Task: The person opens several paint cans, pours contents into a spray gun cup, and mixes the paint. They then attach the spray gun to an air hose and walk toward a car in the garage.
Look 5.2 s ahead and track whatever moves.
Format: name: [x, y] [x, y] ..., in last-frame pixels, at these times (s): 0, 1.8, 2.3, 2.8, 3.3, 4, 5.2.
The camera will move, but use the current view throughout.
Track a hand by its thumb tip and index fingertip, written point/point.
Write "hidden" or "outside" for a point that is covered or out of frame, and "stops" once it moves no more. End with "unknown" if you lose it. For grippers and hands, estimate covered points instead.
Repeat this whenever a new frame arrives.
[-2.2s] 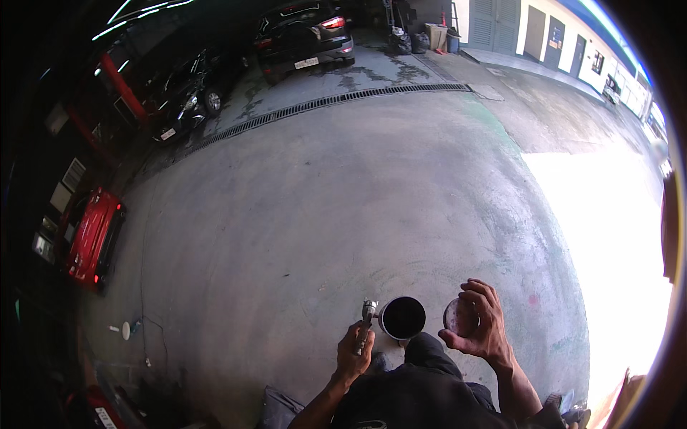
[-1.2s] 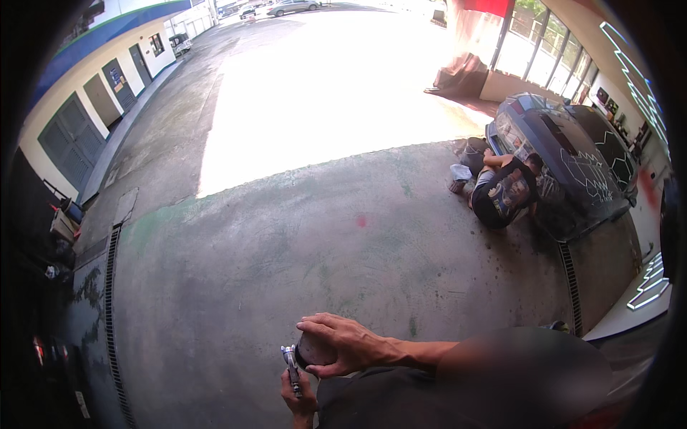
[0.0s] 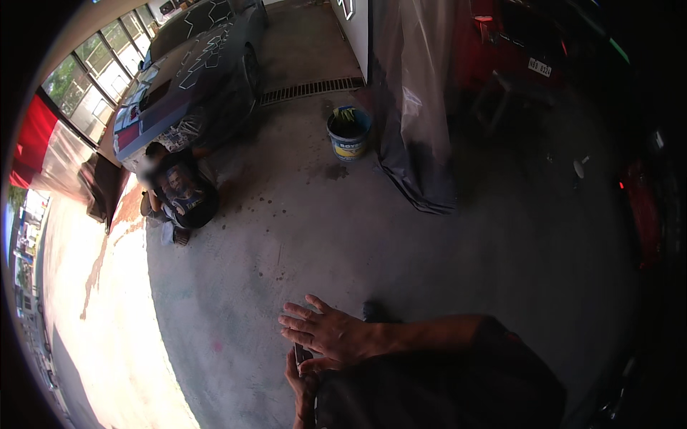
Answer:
metal spray gun with paint cup: [301, 357] [276, 41] [279, 22] [283, 14] [287, 3] outside outside
round paint-stained cup lid: hidden [292, 33] [289, 20] [291, 13] [294, 2] outside outside
left hand: [308, 357]/[299, 347] [277, 43]/[275, 43] [278, 23]/[277, 23] [283, 14]/[282, 15] [288, 3]/[287, 4] outside outside
right hand: [303, 369]/[282, 327] [331, 48]/[335, 52] [338, 71]/[339, 73] [328, 18]/[327, 20] [339, 27]/[340, 28] outside outside

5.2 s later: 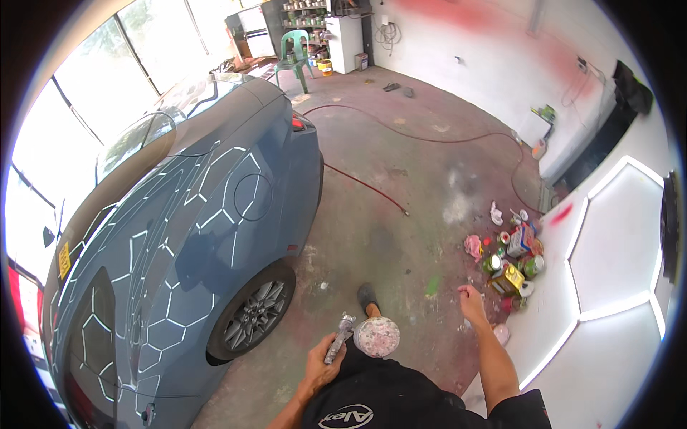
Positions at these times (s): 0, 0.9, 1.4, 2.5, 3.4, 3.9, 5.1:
metal spray gun with paint cup: [343, 336] [417, 237] hidden [429, 99] outside outside [351, 30]
round paint-stained cup lid: [377, 336] [442, 234] hidden [427, 77] hidden hidden [349, 17]
red air hose: [354, 109] [354, 109] [343, 180] [391, 66] [465, 41] [425, 31] [342, 43]
left hand: [346, 346]/[341, 336] [421, 236]/[413, 239] [426, 238]/[420, 241] [442, 101]/[428, 102] outside outside outside
right hand: [465, 295]/[461, 294] [435, 222]/[436, 224] [413, 227]/[418, 225] [498, 93]/[499, 90] [463, 47]/[459, 44] [447, 37]/[443, 37] [352, 32]/[354, 38]

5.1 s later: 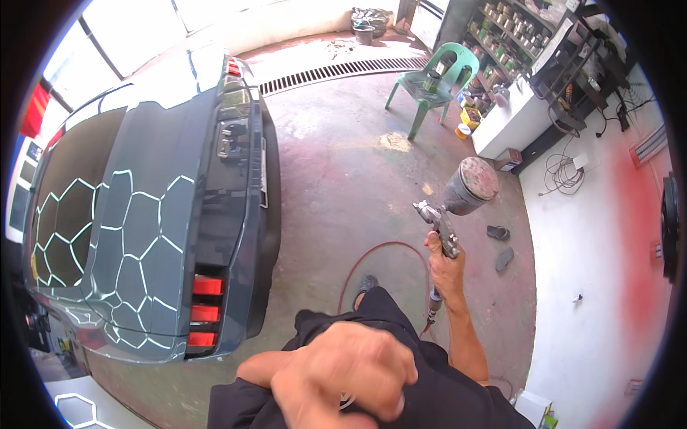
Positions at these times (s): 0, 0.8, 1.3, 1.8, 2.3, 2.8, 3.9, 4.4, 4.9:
metal spray gun with paint cup: [442, 220] [413, 90] [378, 42] [363, 18] [361, 17] [368, 17] [409, 50] [375, 103] [376, 125]
round paint-stained cup lid: [479, 178] [431, 67] [392, 28] [373, 8] [372, 9] [381, 12] [412, 48] [372, 114] [371, 137]
red air hose: [384, 243] [427, 213] [403, 142] [381, 91] [387, 87] [395, 83] [418, 118] [363, 178] [349, 171]
left hand: [381, 415]/outside outside [345, 16]/[345, 20] [335, 22]/[335, 27] [348, 28]/[350, 34] [359, 31]/[361, 34] [387, 43]/[389, 49] [375, 42]/[384, 46] [378, 44]/[386, 45]
right hand: [432, 235]/[427, 241] [406, 94]/[406, 105] [370, 45]/[372, 50] [357, 18]/[359, 24] [354, 15]/[355, 22] [364, 15]/[364, 20] [409, 47]/[408, 53] [380, 99]/[378, 100] [380, 120]/[379, 122]

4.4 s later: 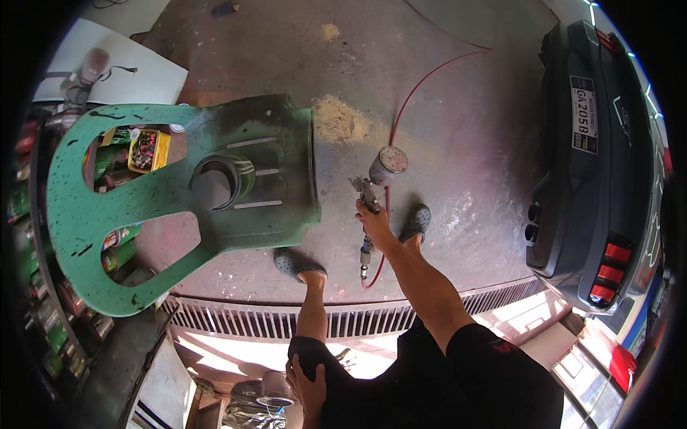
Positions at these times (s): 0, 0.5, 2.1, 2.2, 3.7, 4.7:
metal spray gun with paint cup: [369, 193] [343, 180] hidden hidden hidden hidden
round paint-stained cup lid: [393, 160] [365, 155] hidden hidden hidden hidden
red air hose: [432, 73] [394, 135] hidden hidden hidden hidden
left hand: [320, 368]/[294, 358] [320, 362]/[291, 359] [398, 47]/[388, 45] [413, 3]/[403, 6] outside [562, 4]/[558, 3]
right hand: [354, 203]/[353, 206] [333, 187]/[332, 188] unknown

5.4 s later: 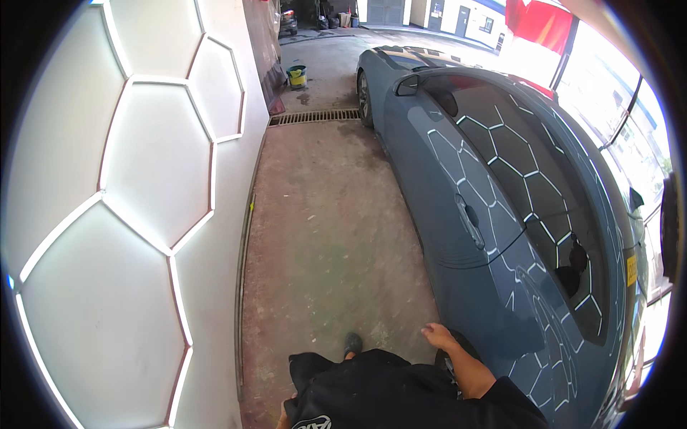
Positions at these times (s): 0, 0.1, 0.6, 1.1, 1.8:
left hand: [301, 393]/[299, 395] [309, 381]/[307, 386] [294, 277]/[291, 282] [291, 180]/[290, 185] [277, 163]/[277, 170]
right hand: [424, 331]/[428, 325] [427, 300]/[432, 295] [414, 268]/[418, 272] [396, 219]/[396, 226] [281, 42]/[285, 41]

